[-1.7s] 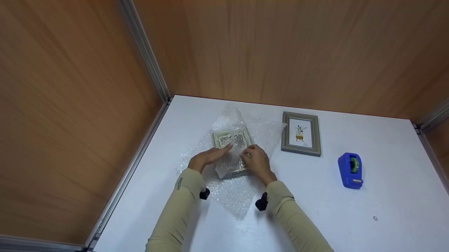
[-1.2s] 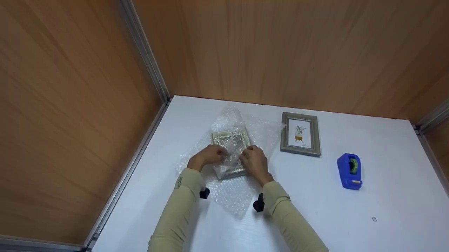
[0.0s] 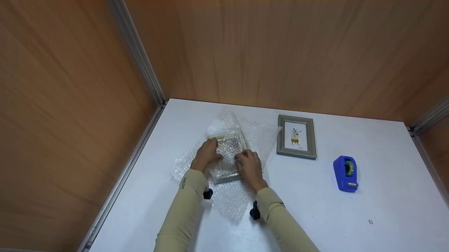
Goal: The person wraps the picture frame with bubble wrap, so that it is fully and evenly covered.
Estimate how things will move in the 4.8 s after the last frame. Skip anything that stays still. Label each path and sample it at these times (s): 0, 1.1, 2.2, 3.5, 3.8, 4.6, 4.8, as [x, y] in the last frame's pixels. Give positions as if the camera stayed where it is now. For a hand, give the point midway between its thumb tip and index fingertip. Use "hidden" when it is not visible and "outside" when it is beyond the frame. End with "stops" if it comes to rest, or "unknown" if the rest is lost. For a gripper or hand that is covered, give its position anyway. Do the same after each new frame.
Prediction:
left hand: [217, 152] [205, 130] [209, 130] [222, 121] [224, 120] [227, 124] [226, 130]

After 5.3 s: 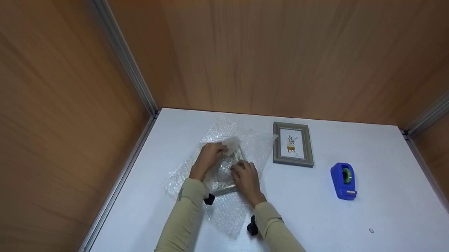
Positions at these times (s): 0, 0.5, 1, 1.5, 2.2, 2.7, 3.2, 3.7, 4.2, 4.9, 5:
left hand: [223, 151] [224, 157] [224, 160] [224, 160] [223, 165] stops
right hand: [228, 170] [229, 170] [229, 166] [227, 167] [228, 167] [229, 167] [227, 173] [233, 177] stops

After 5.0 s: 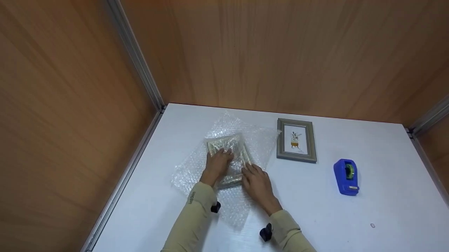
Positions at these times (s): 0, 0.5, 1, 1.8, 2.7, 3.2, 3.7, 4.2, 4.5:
right hand: [239, 172] [254, 174] [285, 175] [337, 185] [351, 187] stops

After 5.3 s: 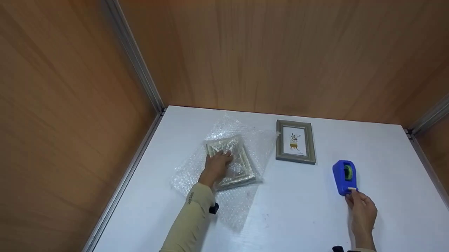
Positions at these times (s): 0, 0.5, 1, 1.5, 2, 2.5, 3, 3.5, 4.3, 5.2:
piece of clear tape: [351, 191] [351, 192] [351, 192] [353, 194] [349, 196] [324, 185] [293, 167] [267, 163] hidden hidden
right hand: [349, 191] [347, 194] [348, 195] [350, 196] [345, 199] [319, 190] [288, 173] [264, 166] [246, 154] [233, 153]

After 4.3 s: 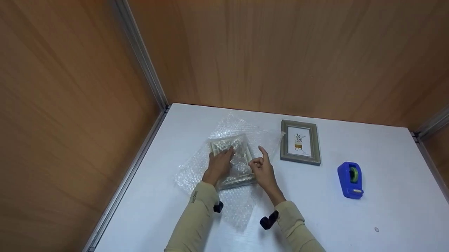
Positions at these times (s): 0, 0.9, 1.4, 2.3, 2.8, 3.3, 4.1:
right hand: [251, 154] [238, 152] [238, 154] [237, 155] [238, 158] [236, 159] [232, 164]

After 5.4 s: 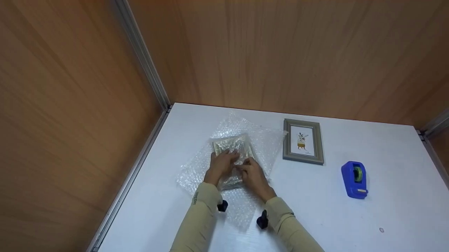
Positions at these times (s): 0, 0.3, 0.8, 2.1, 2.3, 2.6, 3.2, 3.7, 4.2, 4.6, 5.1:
ornate pale gold picture frame: [234, 162] [234, 162] [234, 162] [235, 162] [234, 162] [235, 162] [235, 162] [235, 160] [243, 161] [258, 168] [276, 177]
clear bubble wrap sheet: [234, 161] [234, 161] [235, 161] [235, 161] [234, 161] [235, 161] [235, 161] [235, 159] [243, 161] [258, 168] [276, 177]
left hand: [234, 159] [234, 159] [233, 158] [211, 153] [211, 156] [212, 160] [213, 161] [214, 159] [221, 160] [234, 165] [250, 173]
right hand: [235, 167] [236, 168] [238, 167] [251, 161] [252, 160] [255, 161] [254, 162] [254, 160] [264, 164] [280, 171] [299, 182]

